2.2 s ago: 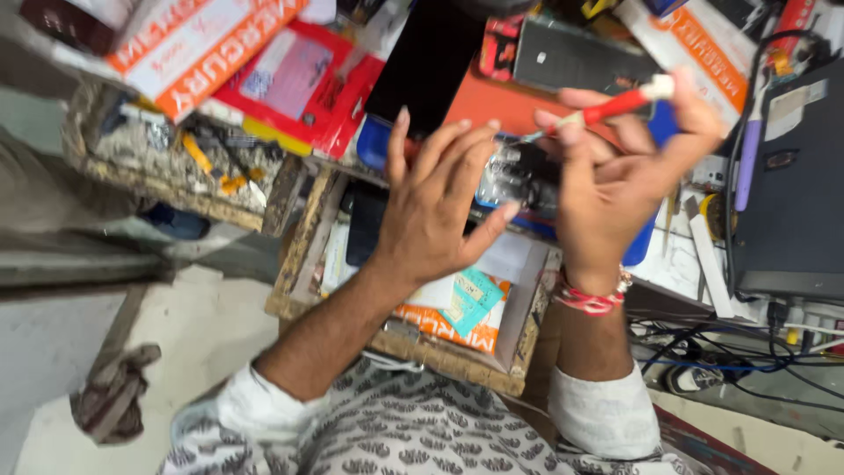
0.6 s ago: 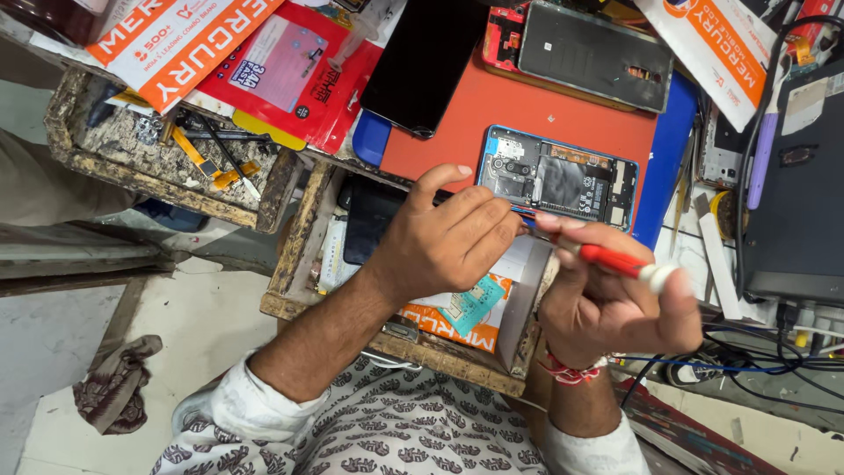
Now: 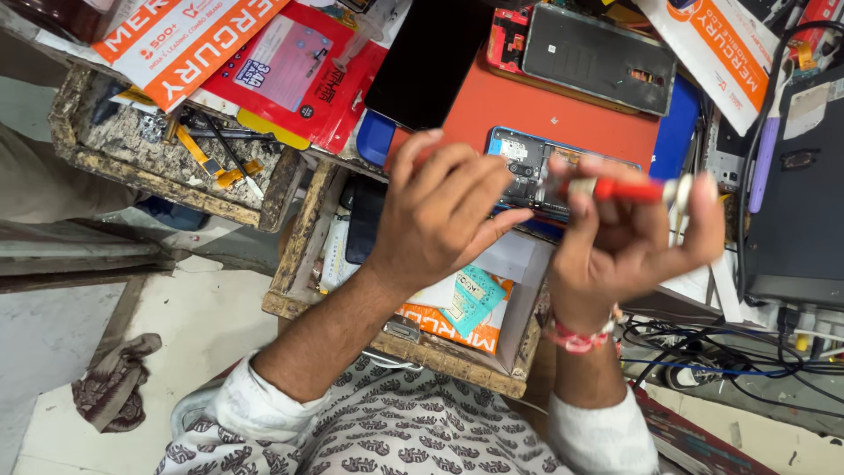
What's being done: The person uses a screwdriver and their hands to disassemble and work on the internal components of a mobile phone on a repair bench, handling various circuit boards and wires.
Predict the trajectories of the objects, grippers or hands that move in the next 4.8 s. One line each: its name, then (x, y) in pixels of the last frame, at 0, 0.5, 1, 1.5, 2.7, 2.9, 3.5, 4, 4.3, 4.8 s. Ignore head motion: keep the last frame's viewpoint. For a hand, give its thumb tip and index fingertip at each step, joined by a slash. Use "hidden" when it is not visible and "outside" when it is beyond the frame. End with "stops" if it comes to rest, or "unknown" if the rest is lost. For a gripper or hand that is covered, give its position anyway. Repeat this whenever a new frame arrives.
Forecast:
red and white screwdriver: (617, 190) (611, 125) (586, 130) (584, 136) (574, 123) (750, 108) (680, 131) (600, 154) (601, 160) (588, 161)
left hand: (522, 215)/(504, 176) (524, 214)/(492, 163) (522, 215)/(493, 164) (516, 216)/(494, 165) (519, 227)/(510, 179) (519, 237)/(513, 192) (513, 207)/(510, 162) (496, 191)/(499, 178) (500, 197)/(500, 184) (501, 217)/(506, 204)
right hand: (587, 184)/(694, 191) (582, 138)/(687, 110) (556, 139)/(645, 103) (540, 140)/(621, 103) (552, 139)/(644, 95) (698, 105)/(832, 97) (640, 120)/(748, 110) (573, 160)/(669, 120) (579, 161)/(672, 121) (580, 175)/(647, 111)

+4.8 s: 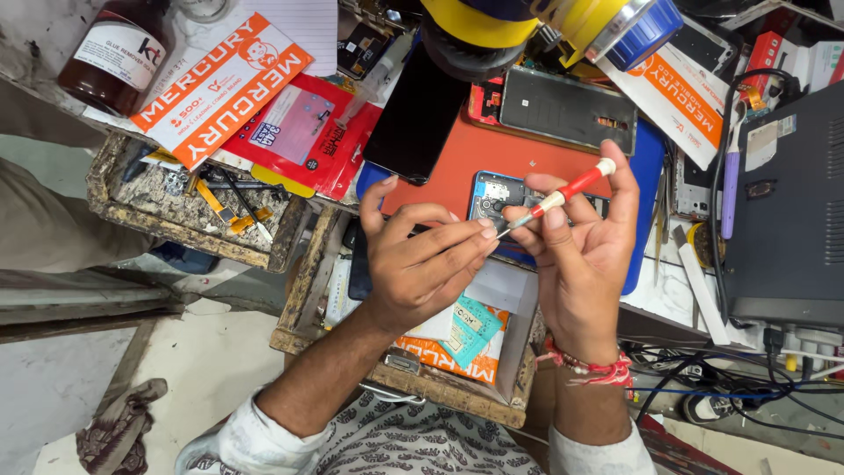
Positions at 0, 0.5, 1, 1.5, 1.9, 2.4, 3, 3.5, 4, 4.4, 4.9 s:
red and white screwdriver: (562, 195) (557, 163) (548, 161) (540, 164) (527, 168) (515, 171) (518, 173) (514, 171) (513, 170) (510, 174) (695, 195)
left hand: (489, 248)/(491, 236) (508, 248)/(468, 155) (507, 246)/(465, 153) (506, 246)/(464, 153) (488, 234)/(465, 150) (485, 234)/(474, 183) (483, 235)/(474, 197) stops
right hand: (554, 209)/(611, 150) (538, 177)/(614, 140) (529, 172)/(599, 133) (522, 177)/(585, 139) (510, 184)/(557, 147) (510, 183)/(543, 144) (502, 183)/(540, 140) (503, 187)/(539, 136) (499, 187)/(541, 144) (502, 183)/(535, 143) (646, 202)/(778, 203)

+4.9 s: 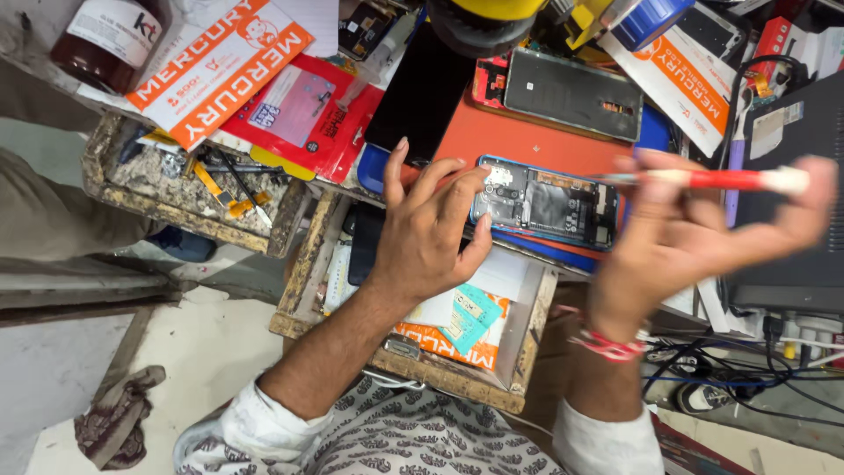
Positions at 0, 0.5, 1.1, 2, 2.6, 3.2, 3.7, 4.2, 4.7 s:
red and white screwdriver: (702, 179) (697, 238) (672, 227) (681, 223) (674, 194) (661, 196) (665, 189) (658, 194) (678, 190)
left hand: (486, 219)/(480, 180) (500, 235)/(491, 177) (509, 242)/(498, 171) (509, 239)/(520, 198) (594, 263)/(591, 197) (594, 257)/(588, 193) (592, 258)/(579, 182) (579, 259)/(589, 161) (588, 250)/(595, 160)
right hand: (652, 187)/(785, 186) (672, 238)/(765, 229) (650, 227)/(748, 216) (664, 223)/(750, 206) (647, 195)/(750, 167) (616, 195)/(715, 178) (625, 204)/(699, 182) (629, 202)/(709, 184) (647, 206)/(752, 172)

